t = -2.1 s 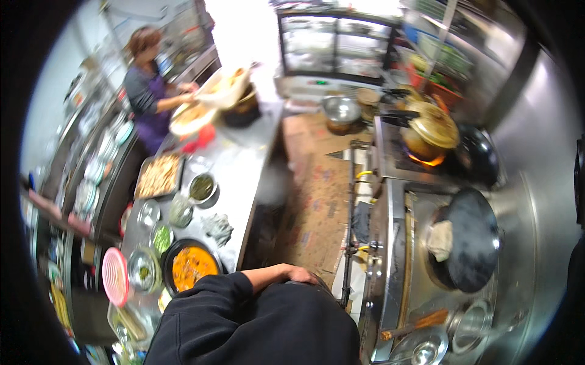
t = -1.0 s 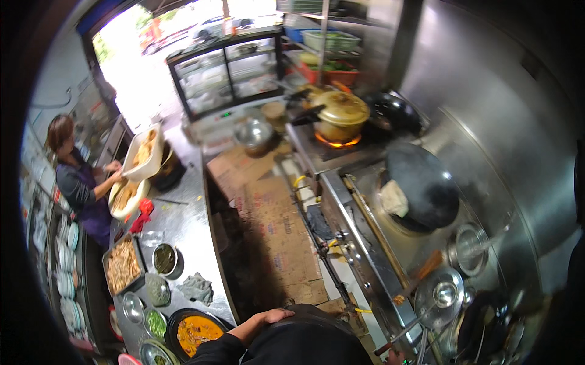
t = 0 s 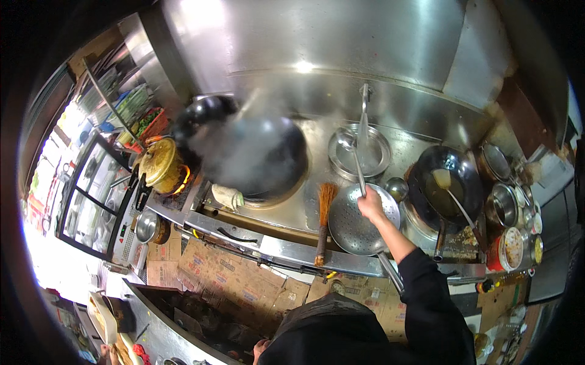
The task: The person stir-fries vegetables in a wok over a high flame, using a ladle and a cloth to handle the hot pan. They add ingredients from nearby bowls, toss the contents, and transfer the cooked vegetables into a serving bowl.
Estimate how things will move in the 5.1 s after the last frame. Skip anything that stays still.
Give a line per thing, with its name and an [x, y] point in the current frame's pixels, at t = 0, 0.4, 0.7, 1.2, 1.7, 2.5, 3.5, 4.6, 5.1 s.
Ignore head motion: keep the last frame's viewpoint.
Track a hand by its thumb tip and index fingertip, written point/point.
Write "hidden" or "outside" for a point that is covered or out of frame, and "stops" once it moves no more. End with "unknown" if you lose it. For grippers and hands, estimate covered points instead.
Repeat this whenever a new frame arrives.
long steel ladle: [355, 159] [354, 159] [343, 142] [325, 127] [443, 140] [388, 170] [374, 170] [407, 180] [397, 209]
large perforated steel strainer: [362, 221] [362, 221] [362, 221] [362, 221] [362, 221] [362, 221] [364, 218] [367, 209] [345, 213]
bamboo wok brush: [324, 219] [324, 219] [324, 219] [324, 219] [324, 219] [325, 216] [295, 224] stops
left hand: [268, 340]/[269, 340] [277, 348]/[279, 349] [276, 347]/[278, 347] [272, 345]/[273, 344] [271, 352]/[272, 350] [327, 257]/[313, 254] [353, 292]/[346, 282] [339, 275]/[338, 277] [333, 290]/[327, 281]
right hand: [361, 199]/[362, 193] [353, 170]/[355, 171] [357, 160]/[360, 164] [353, 176]/[352, 158] [445, 194]/[446, 188] [397, 218]/[402, 202] [382, 192]/[382, 192] [423, 249]/[426, 229] [391, 277]/[394, 258]

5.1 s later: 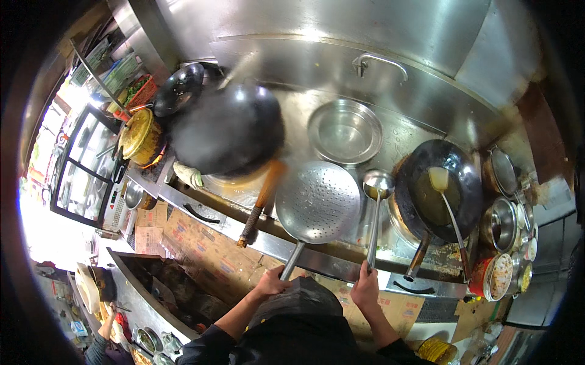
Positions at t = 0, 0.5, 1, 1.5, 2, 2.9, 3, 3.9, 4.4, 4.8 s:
large perforated steel strainer: [317, 202] [320, 202] [388, 178] [239, 125] [234, 134] stops
black two-handled pot: hidden hidden hidden hidden outside outside outside outside outside [144, 336]
left hand: [292, 284]/[289, 272] [259, 278]/[262, 277] [261, 259]/[257, 247] [245, 252]/[246, 251] [200, 235]/[202, 232] outside outside outside outside outside
right hand: [359, 280]/[366, 261] [311, 278]/[311, 278] [374, 303]/[383, 301] [265, 192]/[264, 192] [249, 168]/[230, 189] [198, 300]/[203, 302] [199, 315]/[204, 315] [210, 336]/[212, 330] [194, 332]/[196, 329] [150, 302]/[155, 301]

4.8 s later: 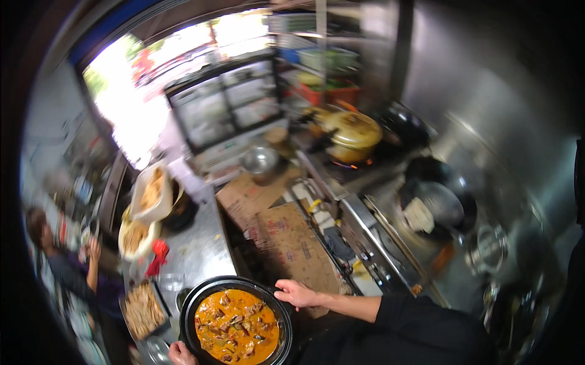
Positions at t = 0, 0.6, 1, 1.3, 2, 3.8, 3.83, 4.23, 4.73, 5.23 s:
black two-handled pot: [236, 325] [397, 196] [430, 188] [430, 191] [452, 172] [238, 358] [237, 362] outside [238, 355] [238, 355]
left hand: [178, 340]/[183, 345] [312, 183]/[308, 190] [380, 159]/[373, 163] [386, 159]/[379, 161] [428, 136]/[429, 140] outside outside outside [207, 306]/[200, 300] [284, 279]/[281, 271]
right hand: [274, 294]/[277, 294] [425, 212]/[426, 220] [448, 228]/[445, 234] [444, 230]/[442, 233] [441, 227]/[439, 224] [281, 325]/[288, 326] [278, 331]/[285, 331] [272, 351]/[276, 345] [313, 306]/[309, 305] [429, 275]/[421, 277]

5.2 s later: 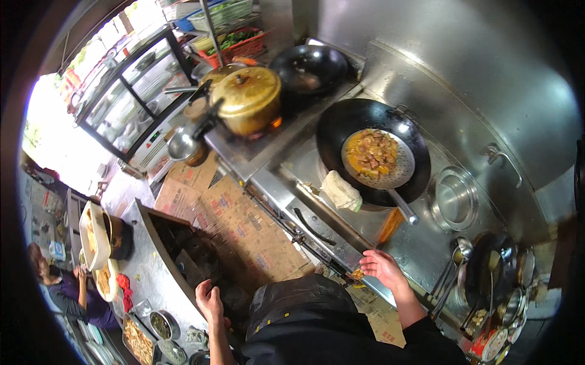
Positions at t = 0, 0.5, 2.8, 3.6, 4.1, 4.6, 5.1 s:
large perforated steel strainer: [378, 159] [378, 159] [401, 167] [396, 169] [384, 151] [372, 150] [373, 147]
small steel bowl for dark greens: [163, 325] [163, 325] [328, 126] [345, 106] [312, 119] [198, 216] [170, 314]
left hand: [213, 288]/[208, 281] [195, 296]/[195, 293] [294, 136]/[292, 140] [320, 119]/[320, 120] [289, 134]/[289, 140] [206, 232]/[208, 234] [176, 313]/[184, 306]
right hand: [373, 254]/[365, 256] [329, 278]/[326, 281] [381, 251]/[385, 247] [374, 260]/[377, 255] [379, 218]/[378, 218] [393, 189]/[390, 195] [394, 184]/[384, 196]

